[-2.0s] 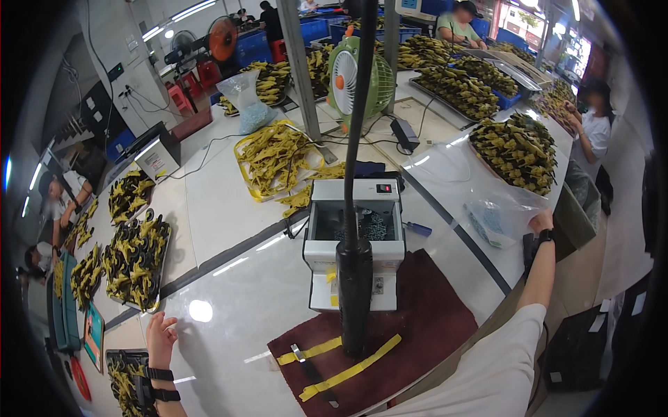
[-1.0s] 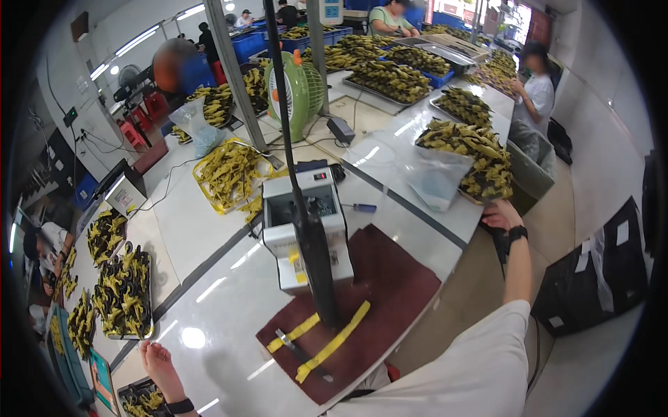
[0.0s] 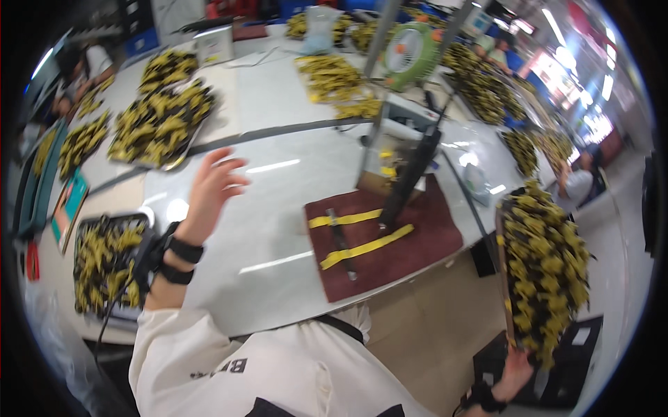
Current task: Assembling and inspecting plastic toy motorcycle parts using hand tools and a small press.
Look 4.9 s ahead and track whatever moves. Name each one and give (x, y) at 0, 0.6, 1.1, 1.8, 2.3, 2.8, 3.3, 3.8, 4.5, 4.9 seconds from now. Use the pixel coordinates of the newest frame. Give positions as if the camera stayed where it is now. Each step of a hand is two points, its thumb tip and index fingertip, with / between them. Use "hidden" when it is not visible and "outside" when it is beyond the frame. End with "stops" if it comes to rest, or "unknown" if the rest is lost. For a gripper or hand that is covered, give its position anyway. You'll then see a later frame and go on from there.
metal tray heaped with yellow toy motorcycles: (543, 271) (268, 176) (263, 190) (269, 161) (284, 148) (274, 149) (262, 134) (260, 129) stops
black electric screwdriver: (412, 175) (412, 175) (412, 175) (412, 175) (412, 175) (412, 175) (407, 171) (418, 186) (424, 192) (428, 197)
left hand: (226, 166)/(229, 151) (178, 273)/(186, 212) (206, 216)/(213, 189) (218, 108)/(226, 114) (193, 141)/(189, 135) (246, 222)/(248, 186) (206, 181)/(214, 158) (215, 180)/(217, 159) (346, 160)/(356, 137) (327, 185)/(322, 164)
right hand: (532, 356)/(540, 337) (388, 268)/(382, 249) (300, 251)/(298, 236) (246, 239)/(237, 234) unknown

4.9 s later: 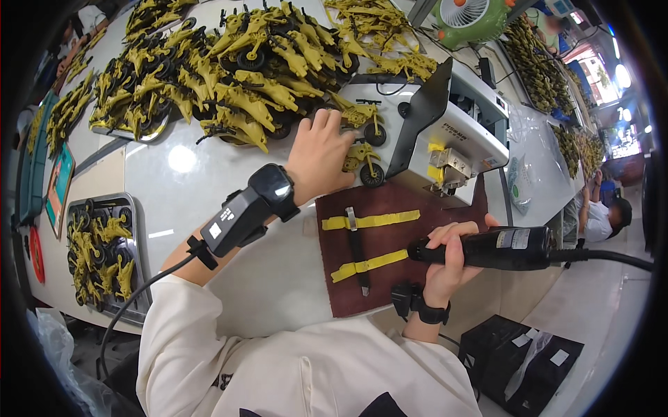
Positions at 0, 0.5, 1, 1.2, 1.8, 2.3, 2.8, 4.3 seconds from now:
black electric screwdriver: (485, 248) (486, 251) (555, 238) (537, 176) (524, 226) (489, 242) (462, 226) (433, 212)
yellow toy motorcycle: (361, 162) (377, 221) (382, 230) (375, 237) stops
left hand: (349, 169)/(345, 140) (367, 253)/(357, 229) (379, 268)/(386, 208) (379, 280)/(376, 213) (371, 271)/(375, 212) unknown
right hand: (455, 236)/(487, 209) (460, 233)/(493, 213) (579, 283)/(579, 193) (562, 180)/(547, 132) (549, 276)/(554, 180) (512, 292)/(518, 187) (473, 269)/(476, 188) (432, 255)/(443, 175)

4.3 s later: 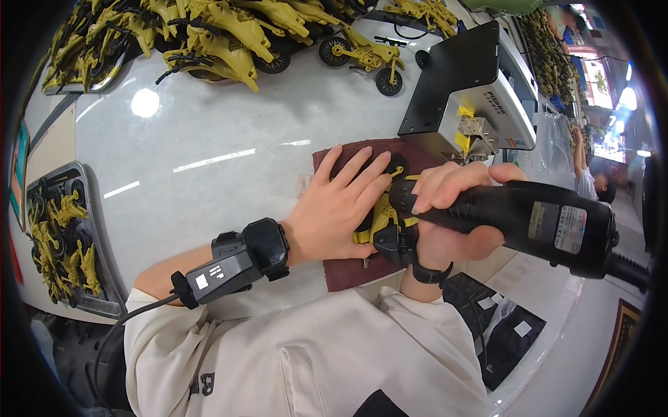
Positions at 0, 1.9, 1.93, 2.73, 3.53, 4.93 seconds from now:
black electric screwdriver: (509, 216) (566, 213) (570, 208) (571, 188) (521, 180) (508, 257)
right hand: (490, 260)/(501, 159) (591, 255)/(591, 172) (600, 251)/(599, 173) (609, 216)/(599, 156) (539, 200)/(522, 130) (501, 290)/(514, 212)

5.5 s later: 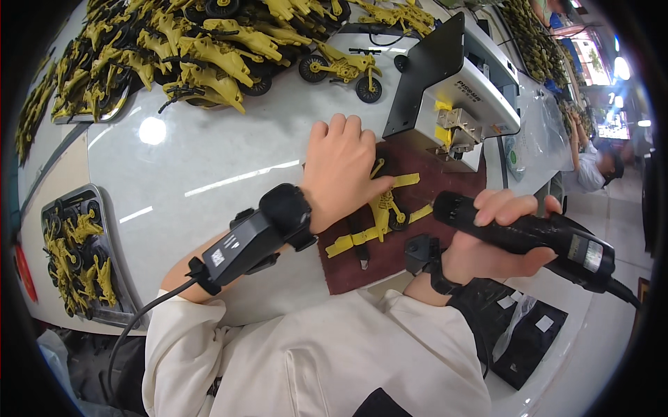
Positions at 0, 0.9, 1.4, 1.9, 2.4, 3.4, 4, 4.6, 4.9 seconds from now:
black electric screwdriver: (527, 235) (532, 242) (534, 245) (535, 244) (547, 241) (514, 244) (483, 288) (478, 285) (456, 288)
yellow toy motorcycle: (382, 198) (375, 176) (375, 175) (372, 178) (393, 140) (378, 207) stops
left hand: (382, 182)/(368, 139) (369, 205)/(383, 195) (371, 205)/(383, 193) (371, 213)/(371, 198) (397, 113)/(383, 114) (362, 199)/(374, 162) (364, 245)/(385, 179) unknown

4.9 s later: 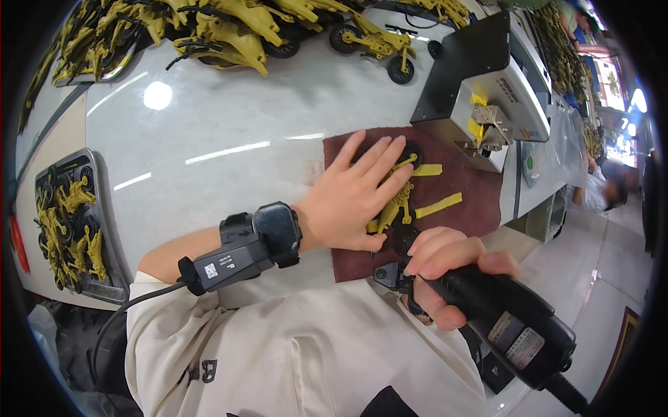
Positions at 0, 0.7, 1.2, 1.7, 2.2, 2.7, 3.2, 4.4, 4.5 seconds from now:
black electric screwdriver: (485, 297) (535, 221) (539, 229) (538, 220) (588, 200) (560, 225) (542, 229) (584, 166) (582, 174)
yellow toy motorcycle: (395, 194) (79, 172) hidden hidden hidden hidden hidden hidden hidden
yellow toy motorcycle: hidden hidden hidden (276, 1) (389, 194) (388, 194) (396, 191) stops
left hand: (379, 232)/(409, 167) (98, 187)/(65, 165) (285, 59)/outside (276, 24)/outside (376, 224)/(406, 215) (370, 232)/(404, 165) (385, 236)/(404, 165) stops
right hand: (443, 334)/(509, 256) (568, 232)/(561, 193) (565, 245)/(559, 197) (564, 235)/(553, 189) (624, 235)/(620, 168) (576, 265)/(575, 176) (552, 273)/(556, 176) (609, 164)/(596, 126) (608, 176)/(593, 130)

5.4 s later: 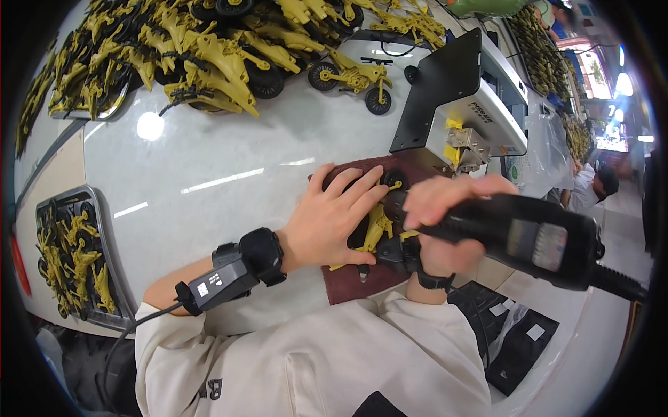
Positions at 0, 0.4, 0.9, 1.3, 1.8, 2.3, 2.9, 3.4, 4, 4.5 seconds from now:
black electric screwdriver: (496, 227) (563, 186) (524, 218) (519, 182) (569, 199) (566, 233) (558, 243) (569, 189) (519, 266) (562, 229)
right hand: (480, 266)/(484, 171) (592, 188)/(580, 149) (540, 244)/(535, 164) (499, 180)/(502, 139) (597, 197)/(586, 156) (597, 256)/(593, 194) (581, 259)/(578, 195) (579, 171)/(571, 146) (528, 284)/(534, 213) (603, 260)/(603, 193)

